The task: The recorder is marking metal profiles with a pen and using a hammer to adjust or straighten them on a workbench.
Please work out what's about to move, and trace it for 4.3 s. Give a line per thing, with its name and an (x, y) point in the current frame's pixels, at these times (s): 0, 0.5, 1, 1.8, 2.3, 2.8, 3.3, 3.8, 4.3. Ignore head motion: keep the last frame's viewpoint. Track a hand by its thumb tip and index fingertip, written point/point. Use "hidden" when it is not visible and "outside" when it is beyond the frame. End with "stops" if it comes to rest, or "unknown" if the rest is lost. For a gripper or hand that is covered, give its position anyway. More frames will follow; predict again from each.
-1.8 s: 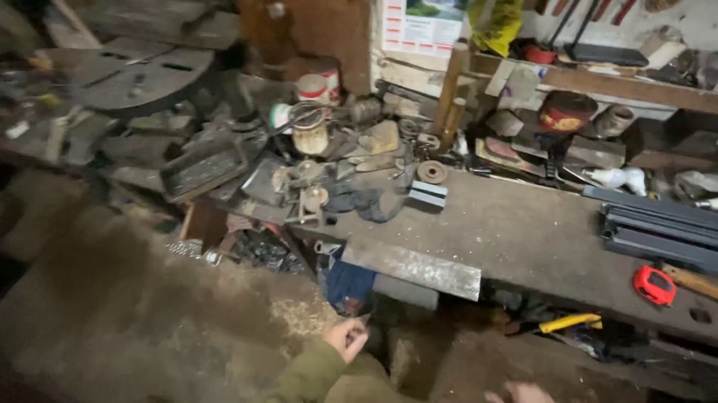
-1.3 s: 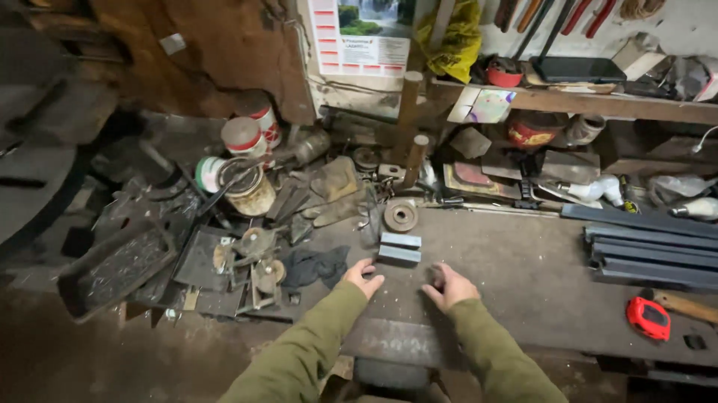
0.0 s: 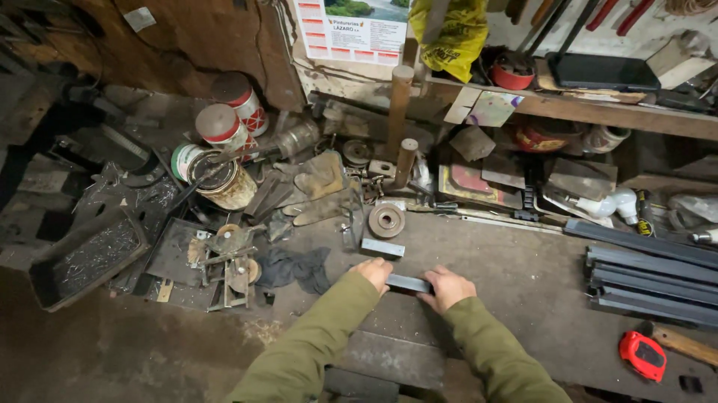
wooden-handled hammer: (690, 347) (690, 347) (690, 347) (690, 347) outside outside outside outside outside
long gray mitered metal profile: (660, 311) (660, 311) (660, 311) (660, 311) (660, 311) (670, 319) (694, 328) (666, 364) (546, 376)
left hand: (386, 289)/(386, 274) (388, 281)/(390, 276) (388, 265)/(388, 254) (400, 255)/(402, 253) (575, 347)/(572, 331) (631, 308)/(629, 304) (672, 332)/(663, 317) (632, 380)/(642, 368) (466, 391)/(480, 356)
right hand: (420, 298)/(422, 281) (419, 296)/(421, 280) (422, 327)/(432, 300) outside (713, 384)/outside outside outside outside (582, 401)/(568, 387)

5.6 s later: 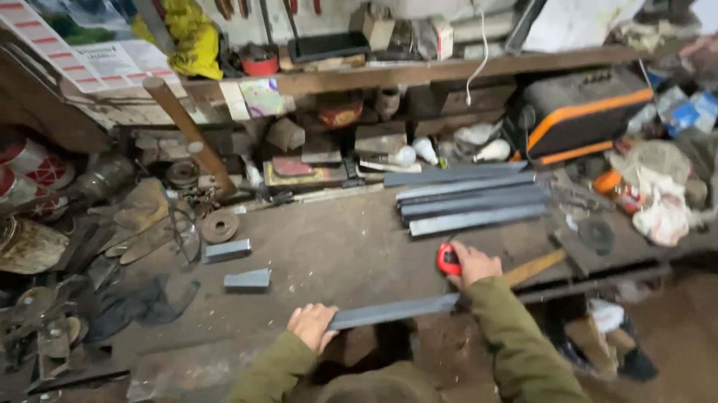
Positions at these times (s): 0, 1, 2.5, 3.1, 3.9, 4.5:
long gray mitered metal profile: (398, 309) (381, 278) stops
red tape measure: (451, 260) (518, 237) stops
wooden box with sliding lid: (466, 101) (466, 101) (425, 136) (335, 227) stops
left hand: (335, 333)/(337, 311) (342, 295)/(342, 276) (413, 172)/(380, 133) (318, 261)/(296, 211) (245, 252)/(233, 258) (249, 251)/(239, 252)
right hand: (451, 278)/(457, 243) (444, 285)/(449, 266) (475, 260)/(476, 259) (371, 254)/(360, 195) (360, 224)/(364, 217) (371, 222)/(380, 218)

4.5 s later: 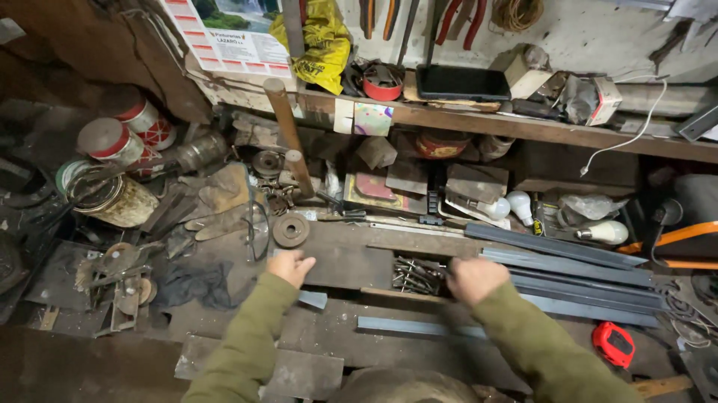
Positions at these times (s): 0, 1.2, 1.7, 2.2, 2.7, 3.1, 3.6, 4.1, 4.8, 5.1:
wooden-handled hammer: (669, 386) (669, 386) (669, 386) (669, 386) outside outside outside outside outside (546, 401)
long gray mitered metal profile: (426, 327) (426, 327) (426, 327) (426, 327) (438, 326) (452, 346) (463, 367) (470, 372) (494, 381) (507, 391)
wooden box with sliding lid: (413, 272) (451, 248) (585, 174) (604, 176) stops
dark pen-like metal punch: hidden (537, 347) (582, 391) (600, 372) (454, 341) (461, 362) (469, 389) (466, 389) (470, 388) (433, 370)
left hand: (314, 260)/(303, 256) (443, 281)/(444, 221) (575, 194)/(556, 166) (608, 388)/(599, 355) (441, 340)/(449, 326) (444, 365)/(459, 356) (451, 384)/(462, 382) (451, 390)/(462, 383) (464, 386)/(462, 383) (454, 377)/(451, 381)
right hand: (451, 277)/(462, 274) (563, 371)/(554, 371) outside (594, 383)/(590, 378) (635, 394)/outside outside outside outside outside/(519, 393) (518, 401)/(514, 389)

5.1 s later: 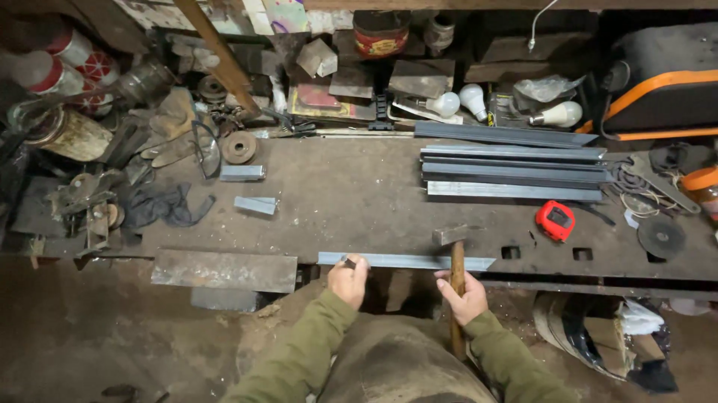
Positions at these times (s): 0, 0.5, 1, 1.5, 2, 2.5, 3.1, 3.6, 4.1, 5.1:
wooden-handled hammer: (458, 278) (459, 276) (456, 277) (456, 276) (456, 276) (456, 275) (471, 277) (500, 312) (466, 297) (456, 262)
dark pen-like metal punch: (349, 262) (389, 264) (401, 261) (401, 261) (402, 261) (403, 262) (410, 269) (421, 266) (425, 262) (358, 255)
left hand: (368, 265)/(367, 270) (397, 257)/(399, 259) (408, 261)/(409, 262) (408, 261)/(409, 261) (410, 262)/(411, 261) (411, 262)/(411, 261) (420, 268)/(418, 262) (425, 264)/(420, 261) (425, 265)/(418, 262) (365, 252)/(371, 255)
right hand: (440, 284)/(439, 275) (440, 276)/(446, 278) (438, 277)/(444, 279) (439, 277)/(442, 275) (439, 276)/(442, 275) (439, 276)/(441, 276) (451, 277)/(458, 277) (489, 324)/(501, 294) (469, 320)/(472, 278) (433, 273)/(455, 268)

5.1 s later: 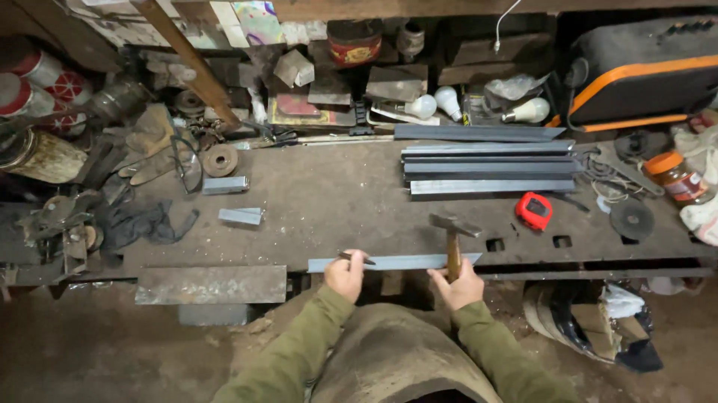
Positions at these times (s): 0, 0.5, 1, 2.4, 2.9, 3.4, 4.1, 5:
wooden-handled hammer: (453, 257) (460, 255) (460, 256) (431, 278) (427, 260) (431, 255) (429, 256) (425, 288)
dark pen-like metal punch: (356, 259) (357, 258) (361, 258) (375, 259) (345, 253) (363, 253) (371, 259) (380, 265)
left hand: (363, 255)/(369, 257) (364, 256)/(366, 256) (368, 256)/(369, 257) (379, 264)/(374, 257) (351, 250)/(354, 252) (372, 253)/(370, 259) (379, 260)/(376, 258) (380, 266)/(376, 253)
right hand: (430, 271)/(451, 264) (431, 269)/(454, 260) (432, 270)/(454, 264) (423, 292)/(429, 276) (412, 273)/(432, 264) (415, 270)/(434, 259) (412, 270)/(428, 258) (425, 305)/(430, 287)

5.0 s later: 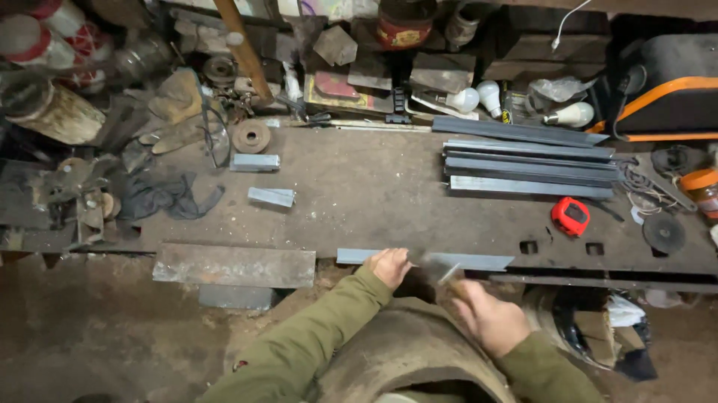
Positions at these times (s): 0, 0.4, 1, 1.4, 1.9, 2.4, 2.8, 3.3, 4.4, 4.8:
wooden-handled hammer: (458, 291) (460, 259) (458, 254) (458, 256) (458, 257) (438, 266) (413, 283) (435, 276) (455, 255) (471, 260)
long gray mitered metal profile: (424, 260) (424, 260) (423, 258) (421, 257) (419, 260) (419, 260) (419, 260) (419, 260) (429, 258) (358, 181)
dark pen-like metal punch: (408, 262) (391, 243) (328, 250) (343, 252) (345, 254) (362, 262) (361, 260) (359, 258) (361, 276) (312, 236)
left hand: (407, 263)/(405, 250) (403, 249)/(401, 251) (333, 248)/(336, 248) (351, 251)/(352, 251) (355, 253)/(354, 252) (367, 258)/(361, 255) (366, 263)/(359, 256) (366, 254)/(361, 252) (356, 270)/(362, 268) (316, 237)/(312, 236)
right hand: (456, 308)/(462, 290) (442, 278)/(463, 268) (438, 271)/(461, 260) (439, 271)/(461, 261) (440, 271)/(462, 261) (441, 278)/(446, 254) (414, 297)/(411, 263) (423, 296)/(436, 268) (442, 272)/(457, 254) (459, 268)/(472, 260)

